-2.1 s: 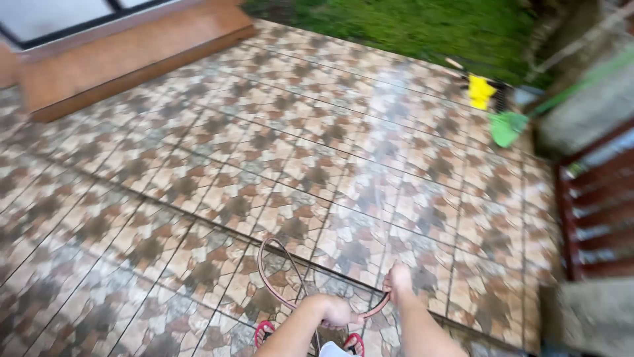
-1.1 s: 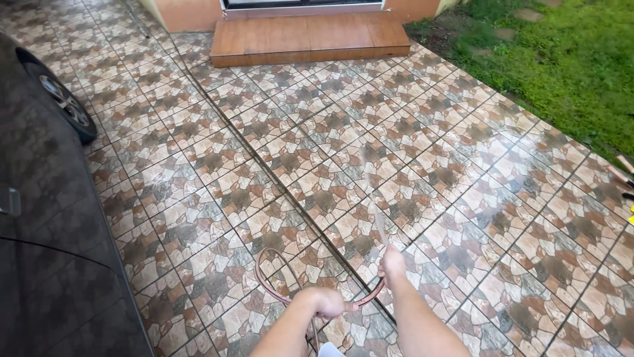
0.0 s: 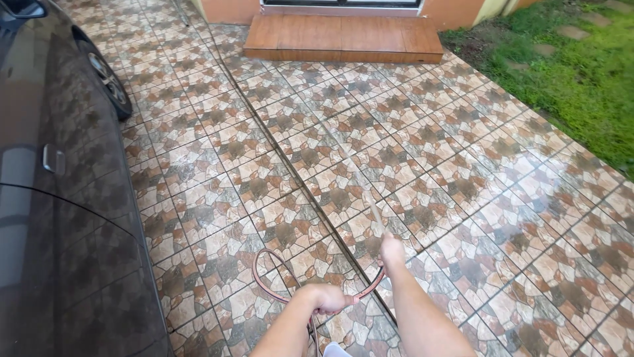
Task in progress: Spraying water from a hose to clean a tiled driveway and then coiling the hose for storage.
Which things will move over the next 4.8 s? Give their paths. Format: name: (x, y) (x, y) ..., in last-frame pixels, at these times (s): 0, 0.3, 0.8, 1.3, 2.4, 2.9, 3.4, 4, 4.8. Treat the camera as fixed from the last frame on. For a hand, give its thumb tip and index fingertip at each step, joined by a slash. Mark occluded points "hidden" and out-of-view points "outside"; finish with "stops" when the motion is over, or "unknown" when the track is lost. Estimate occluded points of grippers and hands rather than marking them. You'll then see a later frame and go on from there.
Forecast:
pinkish-red garden hose: (366, 293) (371, 306) (367, 303) (352, 301) (305, 229) (274, 201) (236, 180) (221, 175) (218, 165)
left hand: (361, 299)/(331, 313) (365, 311)/(344, 310) (361, 308)/(339, 306) (343, 308)/(320, 314) (295, 224)/(271, 231) (260, 198)/(238, 201) (213, 165)/(208, 180) (211, 178)/(188, 183) (207, 167)/(186, 174)
right hand: (388, 232)/(378, 243) (402, 253)/(390, 261) (402, 256)/(391, 262) (381, 256)/(371, 259) (340, 201)/(331, 206) (311, 175)/(308, 182) (286, 161)/(276, 166) (260, 145)/(249, 150) (259, 140)/(248, 142)

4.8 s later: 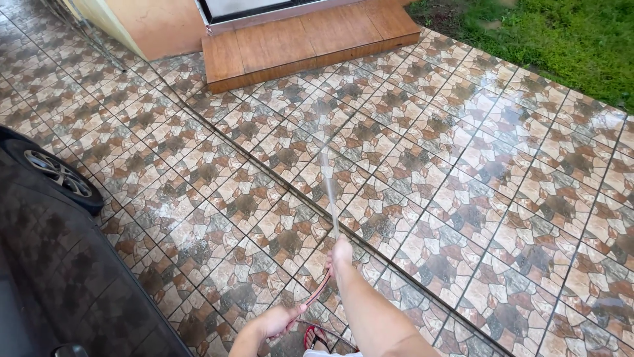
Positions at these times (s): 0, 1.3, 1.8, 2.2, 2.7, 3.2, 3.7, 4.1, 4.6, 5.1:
pinkish-red garden hose: (316, 294) (339, 295) (356, 289) (364, 293) (349, 291) (362, 290) (376, 289) (378, 291) (365, 283) (348, 285)
left hand: (306, 303)/(288, 327) (328, 302)/(305, 321) (346, 294)/(321, 310) (351, 301)/(332, 317) (338, 299)/(313, 314) (350, 298)/(322, 311) (363, 296)/(346, 299) (366, 299)/(343, 314) (353, 295)/(329, 310) (339, 299)/(315, 321)
right hand: (344, 237)/(332, 244) (373, 250)/(364, 256) (399, 248)/(389, 255) (406, 254)/(398, 264) (390, 246)/(379, 255) (408, 250)/(395, 260) (425, 254)/(412, 261) (425, 249)/(416, 261) (398, 228)/(389, 239) (369, 220)/(360, 235)

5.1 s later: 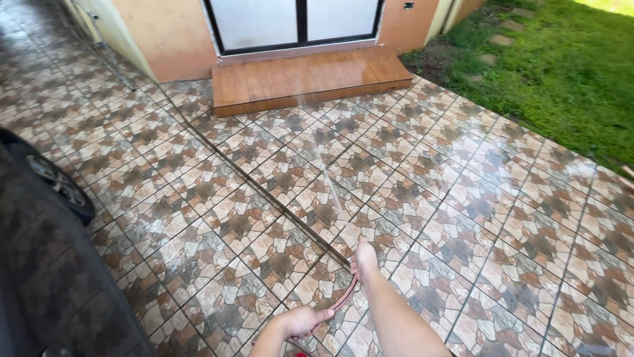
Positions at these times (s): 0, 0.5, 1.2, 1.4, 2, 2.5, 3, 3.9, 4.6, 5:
pinkish-red garden hose: (345, 297) (334, 297) (358, 293) (361, 292) (348, 301) (344, 300) (371, 300) (388, 300) (394, 290) (407, 318)
left hand: (336, 308)/(312, 328) (325, 311)/(305, 332) (348, 302)/(319, 316) (350, 301)/(322, 315) (336, 315)/(313, 332) (330, 312)/(309, 329) (360, 308)/(333, 320) (377, 309)/(356, 323) (379, 292)/(355, 297) (391, 313)/(363, 308)
right hand: (366, 237)/(357, 250) (349, 231)/(344, 249) (392, 246)/(377, 252) (396, 251)/(387, 257) (371, 253)/(359, 256) (372, 253)/(359, 260) (403, 267)/(400, 264) (415, 260)/(410, 259) (437, 262)/(426, 268) (463, 306)/(448, 307)

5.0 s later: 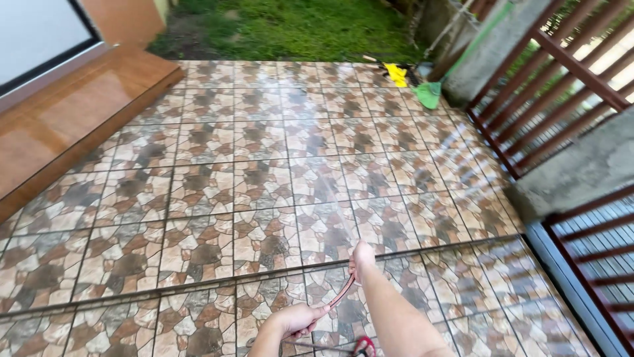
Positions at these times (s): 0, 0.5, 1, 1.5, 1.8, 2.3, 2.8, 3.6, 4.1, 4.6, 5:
pinkish-red garden hose: (342, 293) (388, 286) (417, 260) (396, 214) (389, 204) (404, 177) (404, 165) (376, 204) (386, 218) (383, 217) (376, 219)
left hand: (330, 305)/(310, 327) (380, 298)/(360, 316) (416, 269)/(407, 284) (391, 220)/(383, 235) (385, 213)/(380, 226) (406, 178)/(399, 198) (404, 136)/(410, 153) (363, 155)/(376, 169) (375, 147)/(379, 164) (372, 146)/(375, 164) (361, 153)/(368, 171)
right hand: (364, 241)/(357, 252) (411, 234)/(406, 247) (432, 212)/(427, 222) (413, 176)/(408, 183) (404, 165)/(399, 173) (414, 145)/(409, 152) (400, 139)/(386, 147) (388, 150)/(371, 160) (380, 145)/(362, 153) (378, 141)/(359, 151) (384, 134)/(366, 140)

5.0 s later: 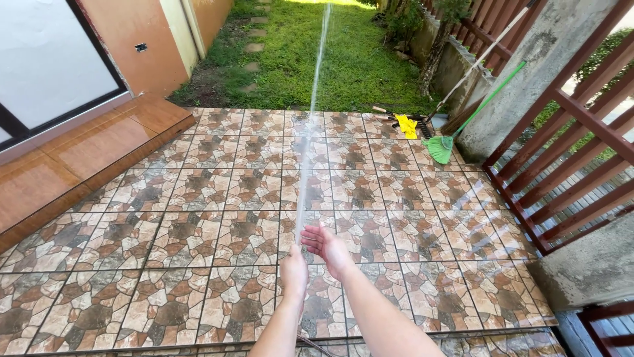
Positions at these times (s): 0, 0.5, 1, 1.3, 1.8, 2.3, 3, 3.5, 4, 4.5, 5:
pinkish-red garden hose: (301, 332) (300, 317) (297, 310) stops
left hand: (293, 245)/(306, 264) (288, 248)/(305, 259) (284, 245)/(300, 258) (282, 243)/(300, 255) stops
right hand: (322, 224)/(304, 228) (304, 236)/(296, 238) (290, 248)/(285, 247) (291, 249)/(284, 245) (290, 253)/(283, 249) (286, 256)/(279, 252) (288, 250)/(282, 247) (291, 248)/(285, 244) (294, 244)/(288, 241) stops

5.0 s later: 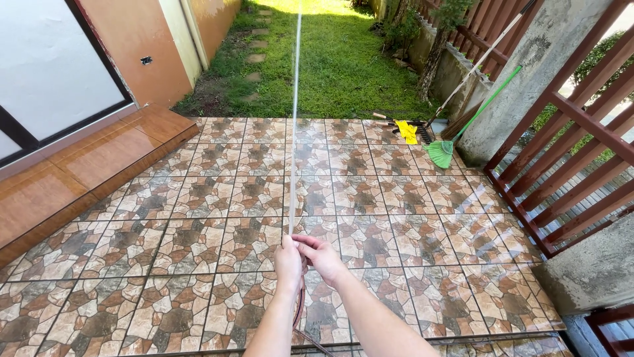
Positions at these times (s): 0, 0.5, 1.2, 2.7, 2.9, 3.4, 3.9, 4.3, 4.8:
pinkish-red garden hose: (299, 304) (301, 300) (328, 300) (340, 286) (341, 285) (345, 284) (341, 294) (338, 295) (341, 281)
left hand: (292, 237)/(299, 251) (294, 232)/(305, 243) (332, 262)/(340, 285) (339, 257)/(347, 287) (340, 256)/(344, 290) (345, 258)/(343, 289) (341, 267)/(341, 298) (337, 269)/(346, 300) (340, 256)/(341, 291)
right hand: (298, 241)/(293, 240) (304, 238)/(299, 238) (331, 234)/(326, 245) (357, 241)/(349, 247) (360, 241)/(352, 248) (364, 243)/(355, 249) (359, 253)/(347, 260) (357, 255)/(342, 263) (359, 241)/(351, 247)

